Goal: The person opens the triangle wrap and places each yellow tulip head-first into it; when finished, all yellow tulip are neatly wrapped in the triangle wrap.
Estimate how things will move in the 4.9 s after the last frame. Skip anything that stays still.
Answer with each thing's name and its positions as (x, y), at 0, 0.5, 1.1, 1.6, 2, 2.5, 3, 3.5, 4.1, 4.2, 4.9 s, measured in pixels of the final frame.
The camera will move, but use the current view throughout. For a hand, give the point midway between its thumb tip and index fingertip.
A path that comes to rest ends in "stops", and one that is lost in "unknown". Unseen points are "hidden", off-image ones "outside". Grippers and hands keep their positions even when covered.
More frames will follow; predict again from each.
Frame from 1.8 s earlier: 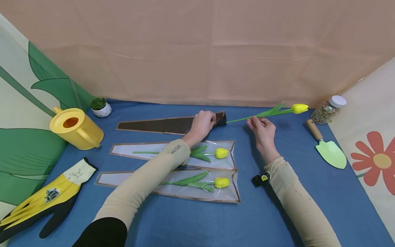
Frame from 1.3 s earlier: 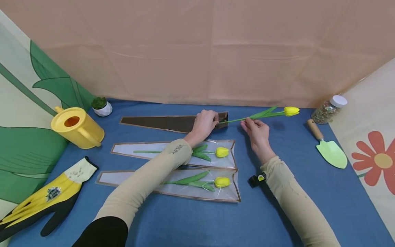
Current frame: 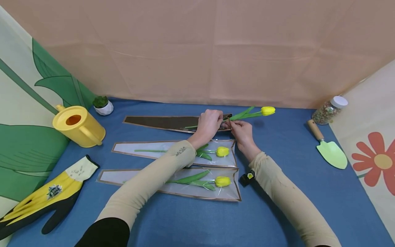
yellow tulip: (231, 119) (227, 119) (223, 120) (222, 121) (218, 123) (219, 124) (221, 124) (223, 125) (218, 125) (216, 125) (207, 125)
right hand: (226, 121) (222, 123) (219, 124) (222, 122) (232, 122) (242, 121) (244, 121) (246, 121) (239, 121) (238, 121) (229, 121)

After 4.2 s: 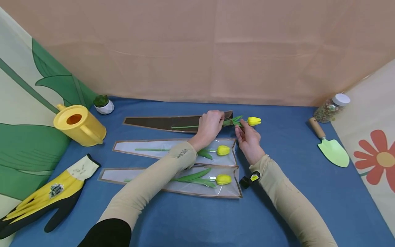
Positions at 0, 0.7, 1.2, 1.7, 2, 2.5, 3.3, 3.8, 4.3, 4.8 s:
yellow tulip: (217, 124) (207, 124) (203, 124) (203, 124) (203, 124) (204, 125) (197, 125) (191, 126) (189, 124) (189, 123)
right hand: (239, 120) (230, 120) (226, 119) (227, 119) (232, 121) (247, 121) (237, 121) (231, 122) (229, 123) (228, 125)

